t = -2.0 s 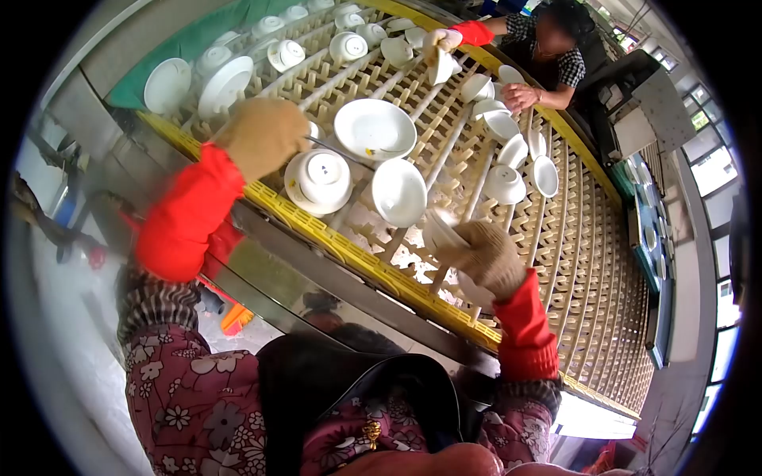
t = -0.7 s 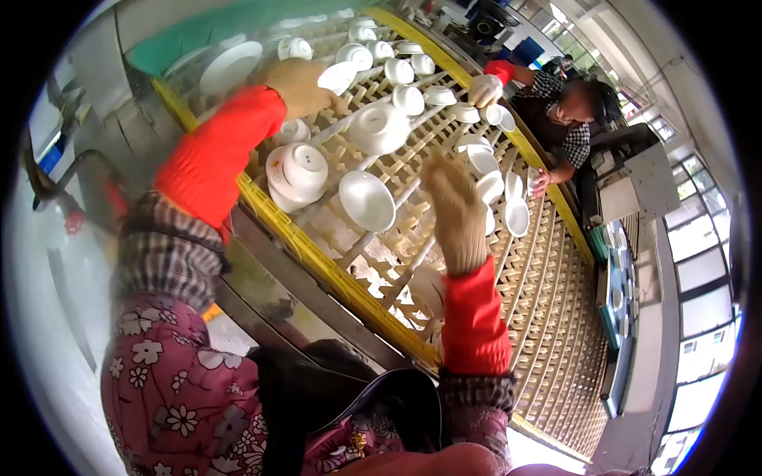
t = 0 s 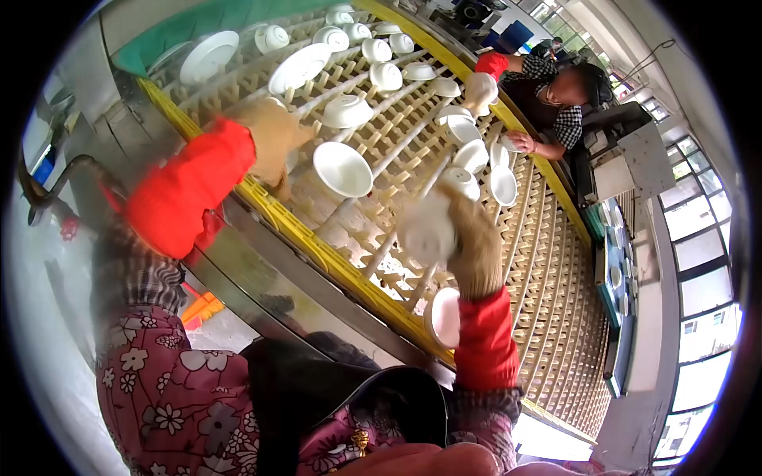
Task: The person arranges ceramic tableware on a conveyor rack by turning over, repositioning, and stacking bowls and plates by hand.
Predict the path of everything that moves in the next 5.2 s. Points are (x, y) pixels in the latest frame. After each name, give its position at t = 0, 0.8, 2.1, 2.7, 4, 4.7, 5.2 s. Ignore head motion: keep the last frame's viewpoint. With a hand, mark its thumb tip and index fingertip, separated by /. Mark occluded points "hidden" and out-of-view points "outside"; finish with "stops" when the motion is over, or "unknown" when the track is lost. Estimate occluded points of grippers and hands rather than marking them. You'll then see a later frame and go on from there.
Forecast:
white ceramic bowl: (343, 169) (363, 174) (323, 183) (323, 183) (323, 183) (323, 183) hidden
stained white bowl: (426, 228) (359, 111) (359, 111) (359, 111) (359, 111) hidden hidden
white ceramic bowl: (445, 317) hidden (420, 230) (399, 223) (399, 223) hidden hidden
left hand: (282, 165)/(303, 124) (252, 98)/(257, 79) (394, 102)/(377, 70) (352, 186)/(344, 149) (363, 273)/(347, 247) (416, 225)/(437, 168) (425, 205)/(437, 152)
right hand: (437, 215)/(445, 185) (370, 166)/(364, 159) (432, 220)/(439, 213) (463, 214)/(485, 188) (466, 208)/(470, 198) (507, 327)/(503, 322) (544, 344)/(533, 341)

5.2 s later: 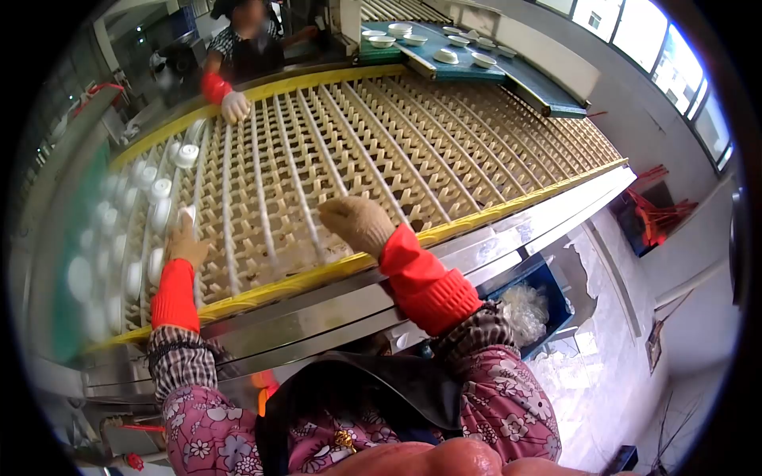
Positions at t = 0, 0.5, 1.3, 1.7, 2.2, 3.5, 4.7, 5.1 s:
white ceramic bowl: hidden hidden hidden hidden hidden (447, 126) hidden (347, 174)
white ceramic bowl: hidden hidden hidden hidden hidden (433, 74) (392, 108) (353, 135)
left hand: (209, 240)/(182, 212) (336, 208)/(315, 196) (435, 148)/(411, 152) (439, 155)/(415, 150) (411, 167)/(387, 161) (436, 163)/(426, 149) (352, 183)/(319, 178) (368, 169)/(328, 159)
right hand: (323, 215)/(326, 218) (480, 161)/(479, 166) (499, 145)/(490, 143) (501, 137)/(495, 133) (519, 161)/(500, 143) (415, 105)/(408, 96) (396, 124)/(391, 110) (445, 111)/(442, 98)

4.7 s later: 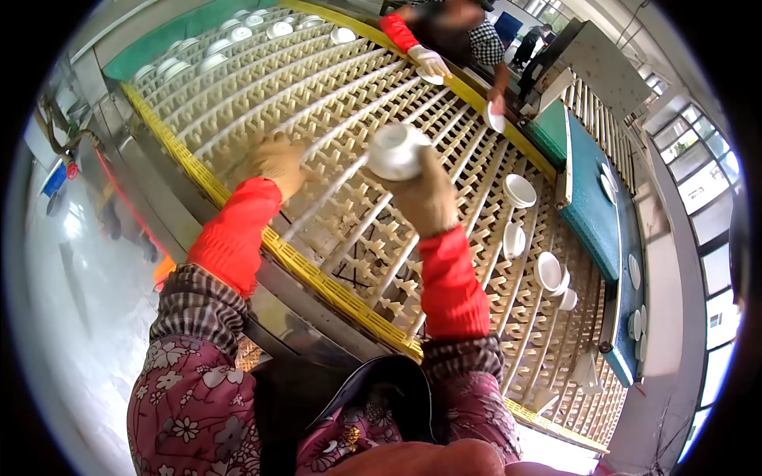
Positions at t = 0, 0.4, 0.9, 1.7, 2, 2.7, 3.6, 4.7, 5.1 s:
white ceramic bowl: hidden (265, 154) (253, 170) stops
white ceramic bowl: (396, 151) (342, 137) (342, 137) (342, 137) (334, 131) (326, 166) stops
white ceramic bowl: hidden hidden (511, 253) (383, 207) stops
small white cup: (568, 299) (568, 299) (568, 299) (568, 299) (568, 299) hidden (414, 278) (420, 295) (420, 295)
white ceramic bowl: hidden hidden hidden hidden hidden hidden hidden (535, 327) (485, 366)
left hand: (314, 175)/(303, 143) (331, 178)/(319, 136) (337, 208)/(338, 187) (340, 171)/(325, 132) (346, 140)/(328, 110) (354, 241)/(355, 196) (390, 304)/(392, 266) (447, 332)/(470, 293) (454, 357)/(474, 327)
right hand: (386, 171)/(404, 154) (482, 228)/(500, 216) (494, 256)/(500, 263) (493, 249)/(502, 243) (533, 286)/(552, 285) (524, 278)/(548, 268) (397, 258)/(400, 219) (541, 321)/(547, 311) (478, 322)/(477, 305)

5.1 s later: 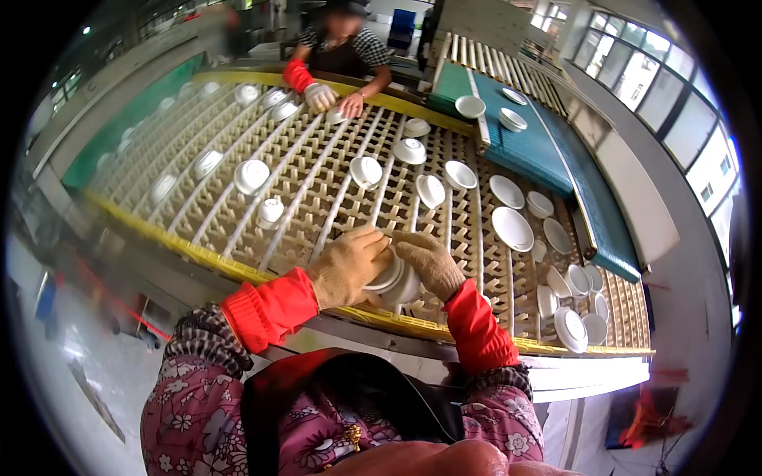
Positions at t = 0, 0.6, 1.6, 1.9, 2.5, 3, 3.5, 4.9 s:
white ceramic bowl: (383, 271) (258, 203) (222, 219) stops
white ceramic bowl: hidden (386, 268) (308, 239) (252, 209) stops
white ceramic bowl: hidden (379, 285) (379, 285) (379, 285) (363, 263) (358, 263) (358, 262) hidden
small white cup: hidden hidden (467, 325) (439, 246) (325, 179) stops
white ceramic plate: (512, 228) (512, 228) (512, 228) (512, 228) (505, 233) (454, 215) (325, 180) (325, 180)
left hand: (384, 294)/(389, 255) (265, 194)/(258, 170) (320, 210)/(312, 212) (357, 243)/(347, 220) (357, 267)/(353, 238) (363, 271)/(355, 247) (359, 270)/(350, 247) (333, 219)/(343, 204)
right hand: (402, 254)/(395, 239) (446, 306)/(460, 280) (464, 339)/(455, 304) (439, 241)/(441, 208) (489, 250)/(502, 242) (461, 210)/(463, 216) (433, 223)/(440, 211) (528, 292)/(529, 288)

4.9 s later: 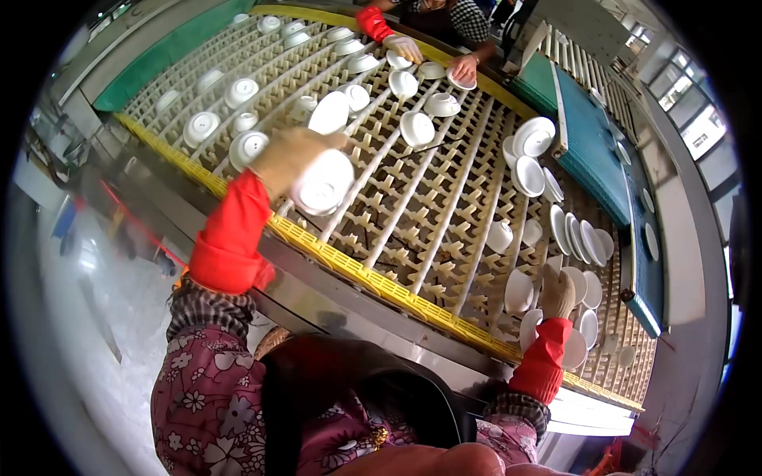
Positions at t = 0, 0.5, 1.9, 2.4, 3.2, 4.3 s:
white ceramic bowl: hidden (386, 141) (365, 151) stops
white ceramic bowl: hidden hidden (556, 267) (524, 239) (412, 178) (412, 178)
white ceramic bowl: hidden hidden (584, 283) (584, 283) (584, 283) (547, 214)
left hand: (329, 164)/(342, 148) (308, 160)/(288, 140) (440, 159)/(424, 139) (397, 160)/(390, 139) (457, 311)/(488, 265) (523, 313)/(526, 303)
right hand: (542, 274)/(543, 269) (421, 157)/(423, 151) (541, 269)/(549, 275) (521, 238)/(528, 224) (562, 297)/(583, 289) (544, 219)/(556, 200)

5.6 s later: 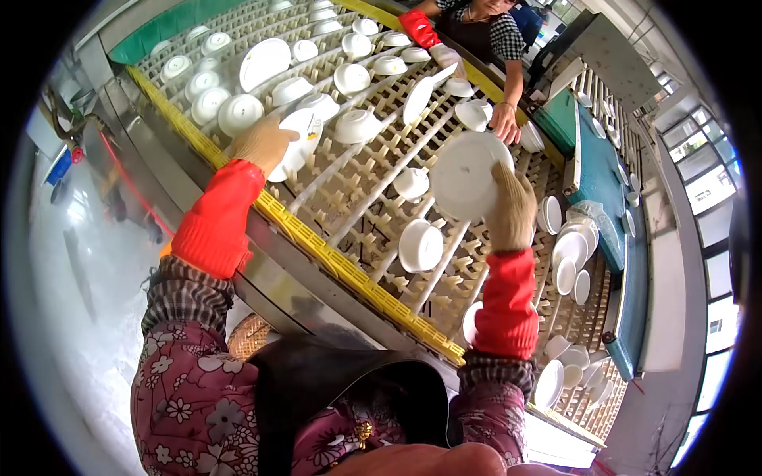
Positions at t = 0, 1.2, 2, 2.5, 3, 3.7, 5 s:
stained white plate: (295, 143) (274, 130) stops
white ceramic plate: (470, 175) (355, 130) stops
white ceramic plates: hidden (420, 201) (314, 152) (304, 165) stops
white ceramic bowl: (474, 322) (474, 322) (448, 301) (416, 260) (324, 195) (323, 187) (323, 187)
white ceramic bowl: (508, 301) (508, 301) (508, 301) (508, 301) (501, 261) (387, 256) (375, 250)
left hand: (295, 130)/(281, 125) (400, 195)/(414, 200) (331, 160)/(323, 110) (393, 281)/(390, 283) (343, 176)/(339, 159) (397, 202)/(409, 168) (386, 263)/(405, 217)
right hand: (488, 178)/(495, 173) (408, 235)/(407, 195) (444, 288)/(458, 280) (432, 265)/(434, 263) (487, 265)/(491, 265) (520, 313)/(545, 299) (513, 256)/(525, 254)

